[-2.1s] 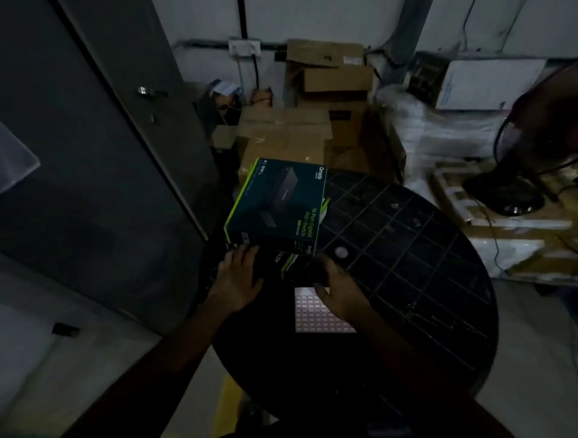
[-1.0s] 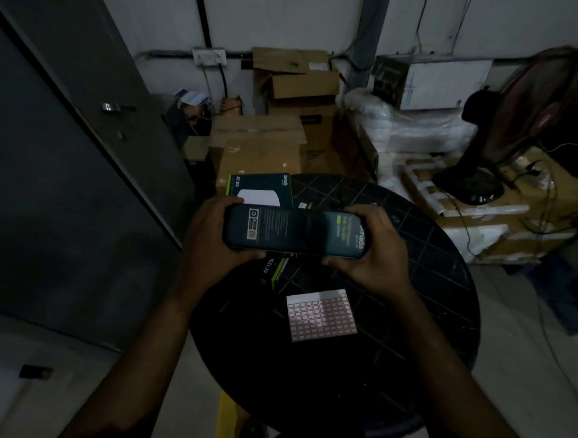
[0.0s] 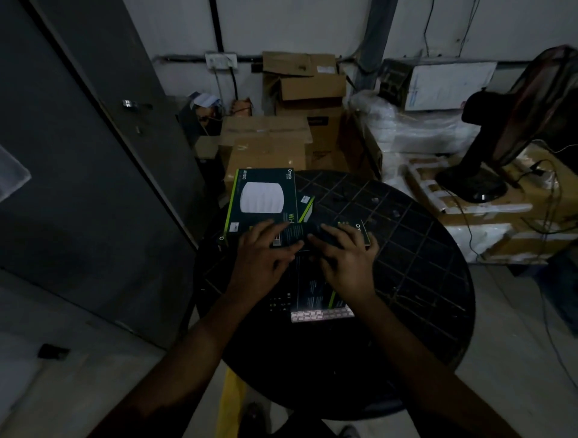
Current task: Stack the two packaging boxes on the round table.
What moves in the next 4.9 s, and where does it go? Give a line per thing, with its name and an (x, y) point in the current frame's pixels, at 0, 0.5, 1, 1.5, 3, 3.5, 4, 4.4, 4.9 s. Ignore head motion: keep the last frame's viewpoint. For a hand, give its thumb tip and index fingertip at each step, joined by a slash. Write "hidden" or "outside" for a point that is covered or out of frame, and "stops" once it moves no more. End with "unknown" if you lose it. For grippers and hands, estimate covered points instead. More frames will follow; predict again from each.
dark teal PoE switch box: (303, 264) (303, 263) (300, 263) (302, 258) (296, 248) (297, 248) (300, 244) (306, 222) (307, 215)
sheet of red-bordered labels: (322, 314) (322, 314) (322, 314) (322, 314) (322, 314) (322, 314) (321, 313) (309, 279) (282, 261)
left hand: (291, 257)/(301, 242) (292, 259)/(304, 250) (260, 256)/(262, 250) (255, 263)/(277, 236) (296, 244)/(300, 207) (298, 248)/(302, 210) (296, 248)/(302, 212) (297, 223)/(301, 224) (289, 225)/(293, 226)
right hand: (314, 258)/(311, 236) (321, 251)/(313, 249) (346, 248)/(347, 244) (359, 257)/(350, 235) unknown

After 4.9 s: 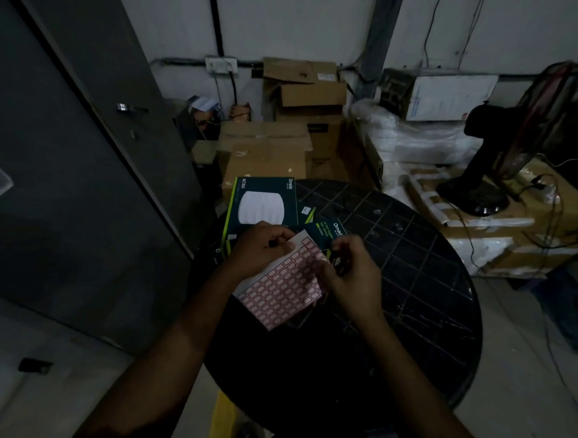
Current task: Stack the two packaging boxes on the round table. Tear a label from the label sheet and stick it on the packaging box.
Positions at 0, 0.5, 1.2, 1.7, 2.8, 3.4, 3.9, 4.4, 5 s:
dark teal PoE switch box: (312, 233) (311, 232) (311, 231) (312, 231) (310, 233) (298, 267) (297, 266) (292, 267) (288, 270)
sheet of red-bordered labels: (284, 284) (274, 297) (275, 293) (277, 287) (285, 286) (317, 344) (326, 348) stops
left hand: (293, 244)/(298, 245) (294, 247)/(299, 244) (289, 243)/(293, 216) (296, 242)/(296, 219) (293, 248)/(296, 223) (301, 262)/(306, 236) (290, 265)/(289, 256) (287, 262)/(289, 250) (285, 261)/(286, 254)
right hand: (319, 262)/(329, 249) (299, 249)/(304, 240) (298, 244)/(297, 239) (299, 241)/(300, 239) (323, 239)/(314, 250) (347, 314)/(344, 325) (343, 287)/(335, 289) (307, 249)/(300, 243) (308, 255)/(298, 251)

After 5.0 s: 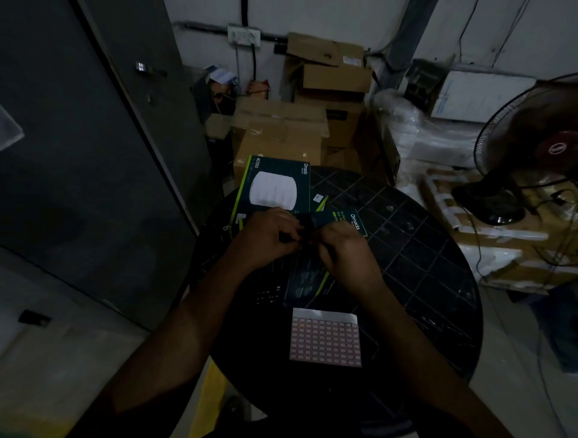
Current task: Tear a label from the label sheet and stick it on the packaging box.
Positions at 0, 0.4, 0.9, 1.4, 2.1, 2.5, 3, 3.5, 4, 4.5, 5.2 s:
dark teal PoE switch box: (300, 257) (298, 260) (297, 258) (297, 261) (297, 260) (300, 257) (303, 255) (308, 246) (333, 256) (323, 259) (348, 254)
left hand: (298, 247)/(300, 241) (299, 248)/(301, 240) (301, 249)/(301, 241) (302, 249)/(301, 242) (300, 248)/(299, 244) (294, 248)/(291, 239) (266, 254)/(267, 239) (281, 251)/(277, 206) (307, 256)/(318, 208) (314, 283)/(335, 227) (334, 263)/(344, 191)
right hand: (322, 245)/(313, 239) (318, 245)/(312, 240) (323, 238)/(316, 232) (310, 246)/(311, 239) (312, 245)/(309, 240) (328, 244)/(332, 236) (361, 246)/(362, 236) (336, 254)/(343, 210) (346, 270)/(345, 208) (336, 283)/(326, 242) (342, 260)/(342, 193)

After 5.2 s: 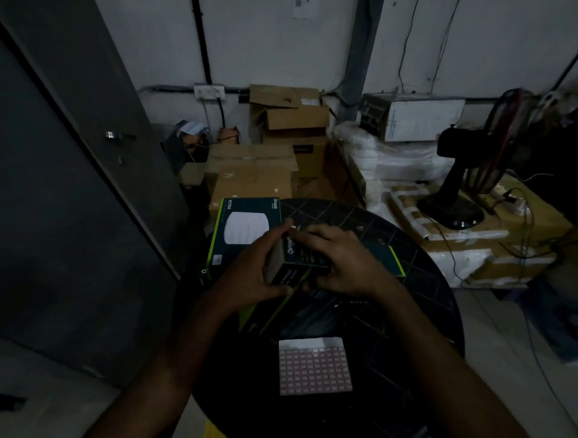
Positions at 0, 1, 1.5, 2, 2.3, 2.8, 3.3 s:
dark teal PoE switch box: (305, 278) (276, 283) (284, 280) (285, 277) (285, 277) (287, 268) (282, 259)
sheet of red-bordered labels: (314, 367) (314, 367) (314, 367) (314, 367) (311, 369) (304, 329) (278, 315)
left hand: (295, 289)/(292, 223) (247, 278)/(250, 262) (277, 299)/(271, 259) (283, 307)/(278, 254) (284, 310)/(279, 256) (293, 285)/(293, 264) (288, 286)/(288, 282)
right hand: (303, 284)/(293, 225) (300, 267)/(300, 258) (326, 261)/(321, 256) (320, 358)/(327, 325) (322, 374)/(331, 338) (313, 327)/(316, 303) (294, 303)/(298, 274)

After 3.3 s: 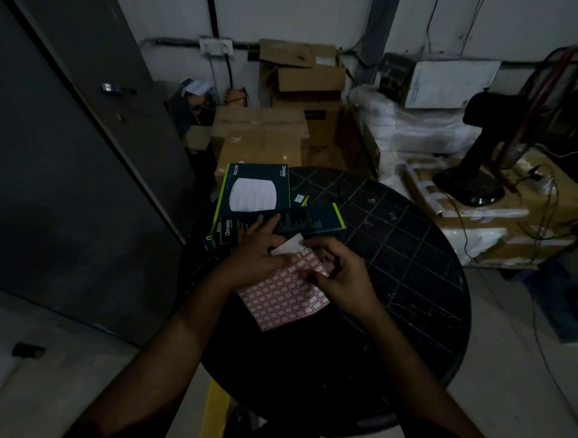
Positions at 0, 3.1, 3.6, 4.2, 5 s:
dark teal PoE switch box: (291, 228) (286, 255) (288, 250) (284, 254) (282, 252)
sheet of red-bordered labels: (284, 285) hidden (299, 338) stops
left hand: (296, 256)/(296, 253) (286, 277)/(286, 268) (280, 258)/(280, 246) (273, 244)/(279, 229) (275, 238)/(279, 218)

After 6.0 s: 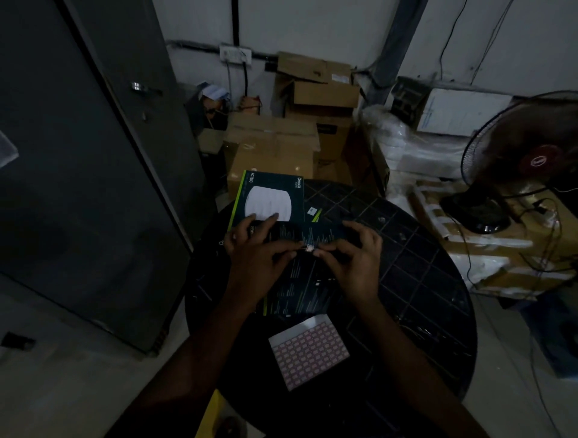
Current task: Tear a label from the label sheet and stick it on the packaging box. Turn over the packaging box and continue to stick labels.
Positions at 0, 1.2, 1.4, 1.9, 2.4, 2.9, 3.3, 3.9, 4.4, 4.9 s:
dark teal PoE switch box: (305, 267) (304, 271) (305, 273) (348, 282) (358, 262) (348, 257) (386, 259) (394, 251) (393, 259) (393, 259)
teal Wi-Fi box with white device picture: (268, 202) (268, 202) (268, 202) (268, 202) (268, 202) (268, 202) (268, 202) (268, 202) (274, 207) (269, 215)
left hand: (295, 254)/(297, 244) (254, 250)/(264, 238) (255, 251)/(262, 244) (285, 252)/(299, 250) (303, 275)/(335, 240) (329, 286)/(336, 254) (372, 278)/(373, 255) (378, 270)/(379, 255) (279, 243)/(280, 234) (238, 259)/(245, 241)
right hand: (317, 253)/(321, 246) (368, 246)/(361, 247) (365, 238)/(339, 254) (427, 232)/(411, 264) (397, 281)/(397, 246) (358, 293)/(371, 258) (404, 278)/(404, 262) (407, 289)/(405, 268) (336, 264)/(330, 253) (282, 271)/(294, 237)

